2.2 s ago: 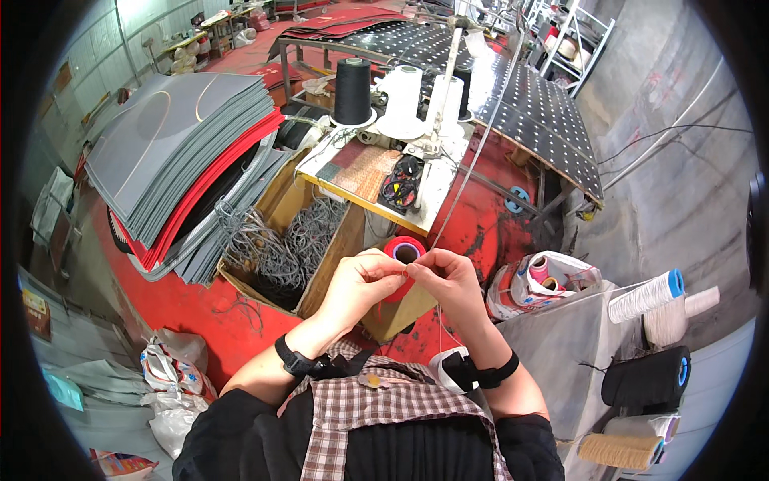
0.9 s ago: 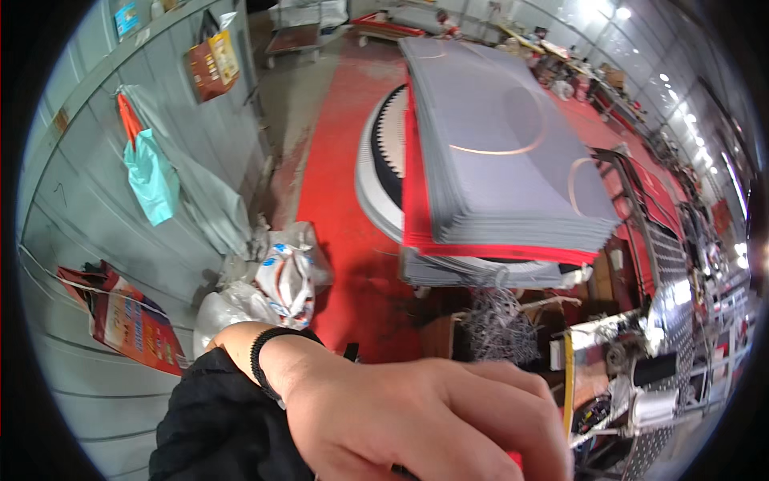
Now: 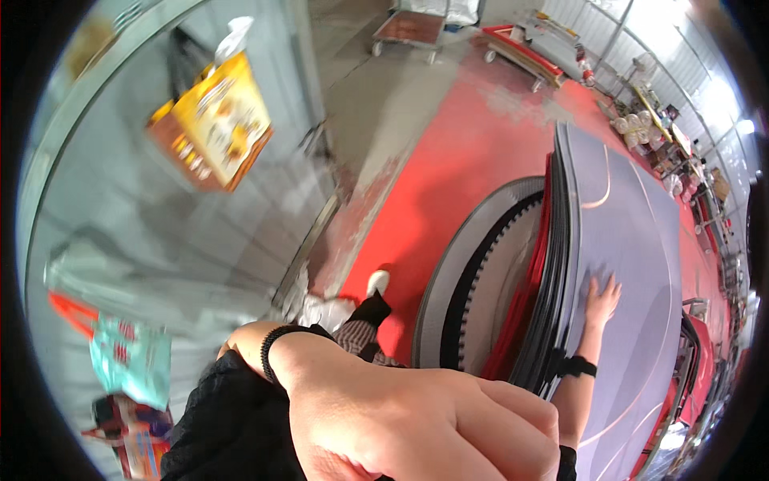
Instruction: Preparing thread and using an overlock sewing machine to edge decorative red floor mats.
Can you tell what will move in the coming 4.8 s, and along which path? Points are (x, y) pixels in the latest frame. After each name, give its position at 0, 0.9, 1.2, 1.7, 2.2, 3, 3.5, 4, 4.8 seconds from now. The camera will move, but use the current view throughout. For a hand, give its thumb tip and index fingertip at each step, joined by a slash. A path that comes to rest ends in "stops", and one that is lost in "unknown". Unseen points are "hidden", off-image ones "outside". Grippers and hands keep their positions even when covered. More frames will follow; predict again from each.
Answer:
left hand: outside (540, 25)/(535, 21) (521, 50)/(521, 48) (586, 130)/(587, 132) (599, 160)/(597, 161) (670, 282)/(669, 289) (680, 354)/(680, 360) (673, 406)/(671, 412) (645, 478)/outside
right hand: (594, 281)/(613, 274) (618, 143)/(622, 140) (618, 174)/(629, 178) (649, 189)/(653, 196) (664, 256)/(666, 273) (664, 239)/(664, 255) (661, 230)/(658, 245) (658, 328)/(653, 327) outside

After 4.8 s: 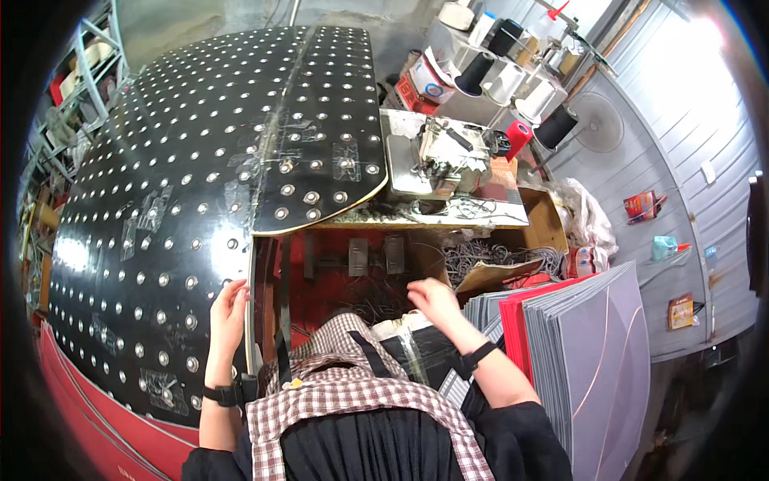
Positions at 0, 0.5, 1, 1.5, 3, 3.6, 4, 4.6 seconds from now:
grey thread: hidden hidden hidden hidden (397, 169) (397, 164) (409, 169) (412, 177)
left hand: (243, 294)/(245, 281) (403, 142)/(403, 139) (418, 135)/(418, 135) (414, 122)/(413, 125) (379, 162)/(376, 163) (377, 153)/(376, 153) (397, 157)/(401, 155) (409, 179)/(405, 175)
right hand: (411, 295)/(412, 288) (424, 195)/(423, 191) (424, 197)/(425, 190) (425, 185)/(424, 179) (492, 167)/(486, 169) stops

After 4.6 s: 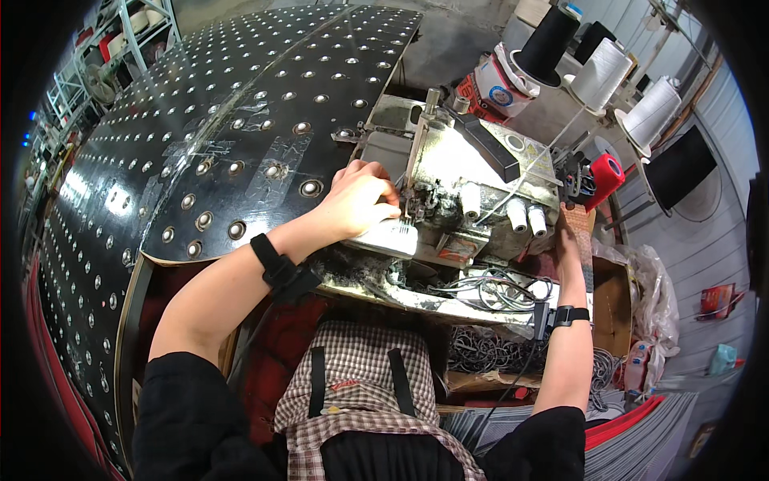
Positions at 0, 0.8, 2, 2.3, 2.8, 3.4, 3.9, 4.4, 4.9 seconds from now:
left hand: (394, 216)/(390, 207) (397, 200)/(393, 194) (402, 219)/(407, 208) (403, 218)/(405, 209) (391, 218)/(392, 207) (393, 218)/(394, 210) (400, 219)/(398, 210) (394, 218)/(394, 205) (389, 215)/(390, 203)

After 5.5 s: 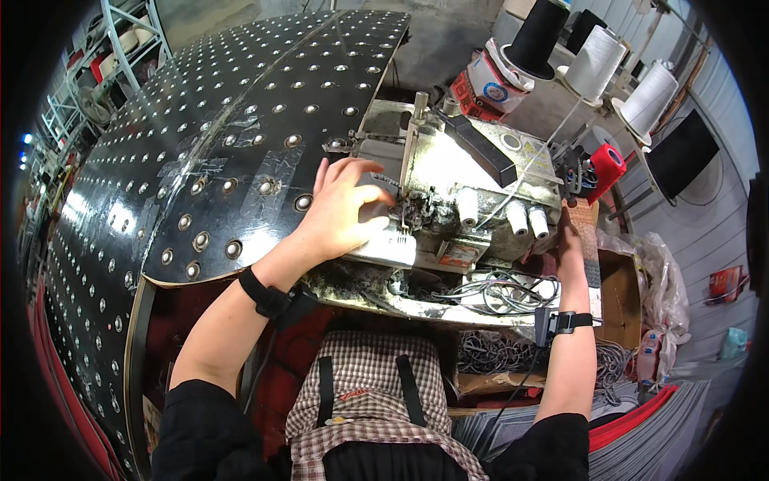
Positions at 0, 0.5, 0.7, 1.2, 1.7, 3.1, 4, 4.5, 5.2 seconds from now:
grey thread: (389, 190) (389, 188) (394, 192) (389, 187) (388, 193) (404, 223) (404, 218) (396, 219) (391, 216)
left hand: (377, 219)/(379, 206) (374, 217)/(374, 211) (387, 224)/(388, 215) (375, 217)/(372, 212) (378, 212)/(374, 211) (402, 222)/(397, 205) (396, 225)/(396, 213) (385, 215)/(383, 209) (375, 217)/(375, 209)
right hand: (564, 222)/(555, 215) (562, 224)/(555, 219) (562, 224)/(556, 219) (562, 222)/(555, 216) (562, 224)/(555, 217) (571, 218)/(560, 215) (572, 224)/(561, 218) (510, 207)/(516, 160) (401, 230)/(403, 221)

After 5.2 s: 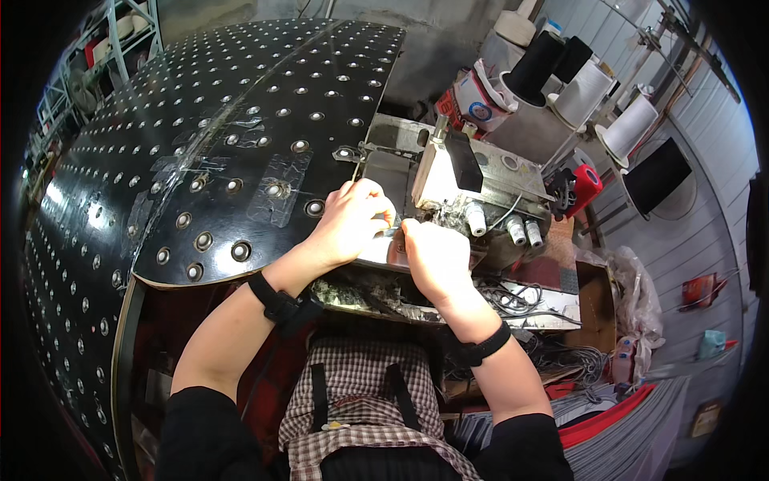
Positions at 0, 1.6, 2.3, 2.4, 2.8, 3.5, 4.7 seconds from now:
grey thread: (398, 225) (369, 196) (328, 276) (337, 235) (232, 208) (221, 210) (291, 226)
red thread: hidden hidden hidden hidden hidden (612, 104) (539, 169)
left hand: (382, 225)/(383, 218) (359, 187)/(356, 190) (356, 243)/(355, 256) (320, 219)/(322, 229) (182, 157)/(190, 168) (163, 160)/(185, 169) (294, 182)/(298, 188)
right hand: (408, 238)/(409, 230) (379, 293)/(380, 264) (299, 323)/(286, 308) (322, 305)/(310, 286) (318, 273)/(304, 258) (298, 284)/(288, 269) (320, 321)/(303, 280)

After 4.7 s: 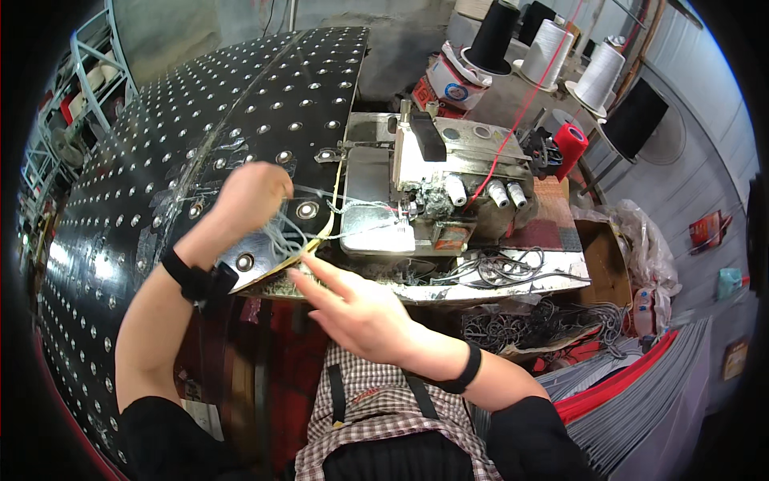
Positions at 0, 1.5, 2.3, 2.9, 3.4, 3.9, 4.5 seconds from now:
grey thread: (286, 231) (264, 182) (263, 183) (261, 183) (256, 179) (262, 184) (263, 183)
red thread: (511, 132) (497, 145) (508, 133) (508, 133) (507, 140) (509, 146) (490, 178)
metal thread snips: (329, 155) (329, 155) (329, 155) (329, 155) (330, 154) (330, 154) (375, 183)
left hand: (282, 190)/(287, 195) (363, 202)/(353, 199) (366, 196)/(356, 192) (364, 189)/(355, 186) (339, 171)/(333, 172) (362, 216)/(360, 215) (377, 214)/(386, 196)
right hand: (325, 313)/(301, 275) (556, 215)/(567, 199) (550, 222)/(567, 198) (550, 230)/(569, 202) (528, 235)/(551, 195) (337, 155)/(341, 135) (385, 155)/(390, 153)

